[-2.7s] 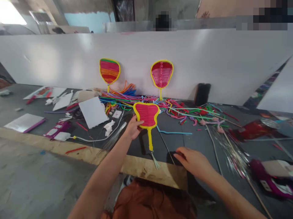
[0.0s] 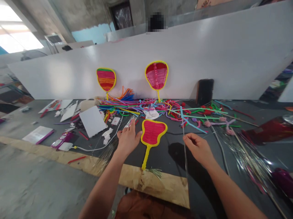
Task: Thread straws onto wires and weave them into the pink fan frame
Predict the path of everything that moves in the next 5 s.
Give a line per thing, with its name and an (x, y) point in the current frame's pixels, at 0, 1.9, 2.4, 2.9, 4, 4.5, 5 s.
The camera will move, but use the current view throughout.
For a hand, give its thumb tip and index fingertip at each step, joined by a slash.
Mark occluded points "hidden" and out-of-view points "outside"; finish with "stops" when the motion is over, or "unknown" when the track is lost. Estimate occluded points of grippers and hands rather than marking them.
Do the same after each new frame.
metal wire with light blue pipe cleaner: (183, 122) (185, 120) (184, 120) (182, 121) (154, 136) (155, 136) (154, 138)
right hand: (184, 137)/(185, 143) (185, 136)/(186, 141) (185, 136)/(186, 142) (182, 136)/(184, 142) (160, 150)/(162, 156) (182, 132)/(183, 131) (179, 128)/(179, 126)

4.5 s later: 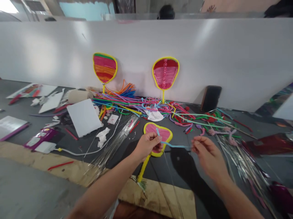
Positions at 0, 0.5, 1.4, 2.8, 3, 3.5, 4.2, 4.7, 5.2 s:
metal wire with light blue pipe cleaner: (163, 143) (164, 147) (165, 150) (169, 155) (168, 155) (167, 153) (167, 154) (172, 147) (173, 133)
left hand: (164, 136)/(158, 141) (166, 140)/(160, 145) (169, 143)/(162, 147) (168, 144)/(166, 150) (169, 144)/(166, 150) (169, 144)/(163, 148) (169, 143)/(165, 150) (164, 137)/(163, 142) (151, 126)/(150, 129)
right hand: (194, 142)/(194, 140) (195, 138)/(192, 135) (171, 152)/(169, 151) (171, 154)/(171, 160) (170, 155)/(167, 162) (169, 155)/(168, 162) (169, 152)/(168, 161) (173, 147)/(171, 153) (172, 131)/(172, 134)

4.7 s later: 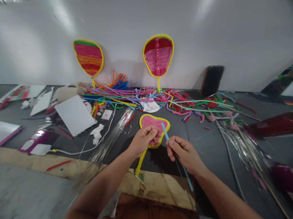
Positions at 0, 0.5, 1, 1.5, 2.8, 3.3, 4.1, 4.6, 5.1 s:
metal wire with light blue pipe cleaner: (168, 139) (169, 124) (157, 125) (153, 130) (159, 142) (157, 142) (159, 140) (158, 142) (166, 135)
left hand: (158, 130)/(158, 135) (144, 120)/(143, 122) (142, 119)/(142, 122) (145, 123)/(145, 121) (161, 133)/(156, 138) (160, 133)/(156, 138) (162, 135)/(154, 139) (161, 135)/(157, 139) (162, 135)/(162, 135)
right hand: (168, 139)/(167, 146) (167, 122)/(168, 126) (155, 125)/(156, 128) (152, 130)/(152, 133) (160, 144)/(157, 147) (158, 142)/(159, 151) (160, 142)/(161, 151) (160, 141)/(159, 150) (166, 135)/(167, 141)

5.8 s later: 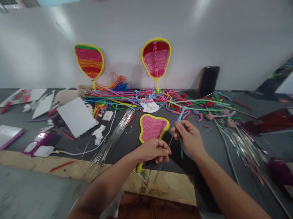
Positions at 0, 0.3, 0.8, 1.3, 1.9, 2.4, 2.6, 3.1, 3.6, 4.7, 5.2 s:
metal wire with light blue pipe cleaner: (178, 123) (177, 122) (154, 133) (150, 131) stops
left hand: (173, 151)/(170, 154) (169, 149)/(166, 151) (150, 162)/(147, 165) (150, 156)/(146, 160) (148, 161)/(144, 168) (142, 180)/(137, 188) (142, 180)/(137, 186) (140, 181)/(137, 185) (141, 181)/(137, 184) (143, 180)/(139, 184) (142, 182)/(138, 187)
right hand: (177, 122)/(176, 126) (176, 123)/(172, 124) (166, 132)/(161, 126) (153, 140)/(149, 133) (152, 141)/(149, 133) (151, 142)/(150, 132) (152, 141)/(150, 133) (153, 140)/(149, 133) (157, 143)/(150, 138) (160, 137)/(149, 131) (159, 137)/(150, 131)

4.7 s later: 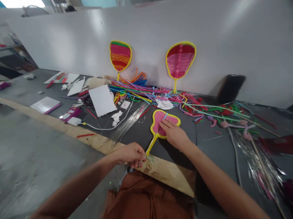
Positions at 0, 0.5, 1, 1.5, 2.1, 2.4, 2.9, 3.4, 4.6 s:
metal wire with light blue pipe cleaner: (163, 121) (163, 121) (163, 121) (164, 120) (164, 118) (181, 118) (171, 130) stops
left hand: (149, 158)/(144, 162) (148, 159)/(143, 164) (148, 158)/(143, 165) (151, 142)/(149, 144) (157, 135)/(156, 137) (174, 142)/(172, 141) (174, 116)/(172, 121) (174, 122)/(168, 124) (173, 122)/(170, 123)
right hand: (168, 131)/(160, 123) (167, 131)/(160, 124) (167, 131)/(160, 124) (167, 131)/(159, 124) (168, 125)/(164, 119) (179, 121)/(175, 124) (169, 133)/(169, 140) (169, 135)/(167, 136) (173, 131)/(171, 136)

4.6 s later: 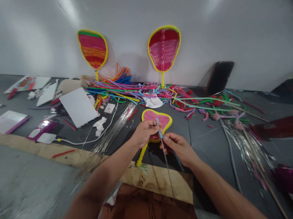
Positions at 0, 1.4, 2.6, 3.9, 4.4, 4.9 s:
metal wire with light blue pipe cleaner: (162, 137) (163, 137) (204, 124) (155, 124) (154, 121) (153, 121)
left hand: (163, 127)/(161, 127) (167, 129)/(160, 132) (173, 152)/(174, 153) (134, 169)/(138, 173) (138, 169)/(144, 156) (138, 168)/(142, 154)
right hand: (164, 137)/(163, 142) (166, 137)/(164, 142) (202, 133)/(200, 131) (154, 132)/(151, 124) stops

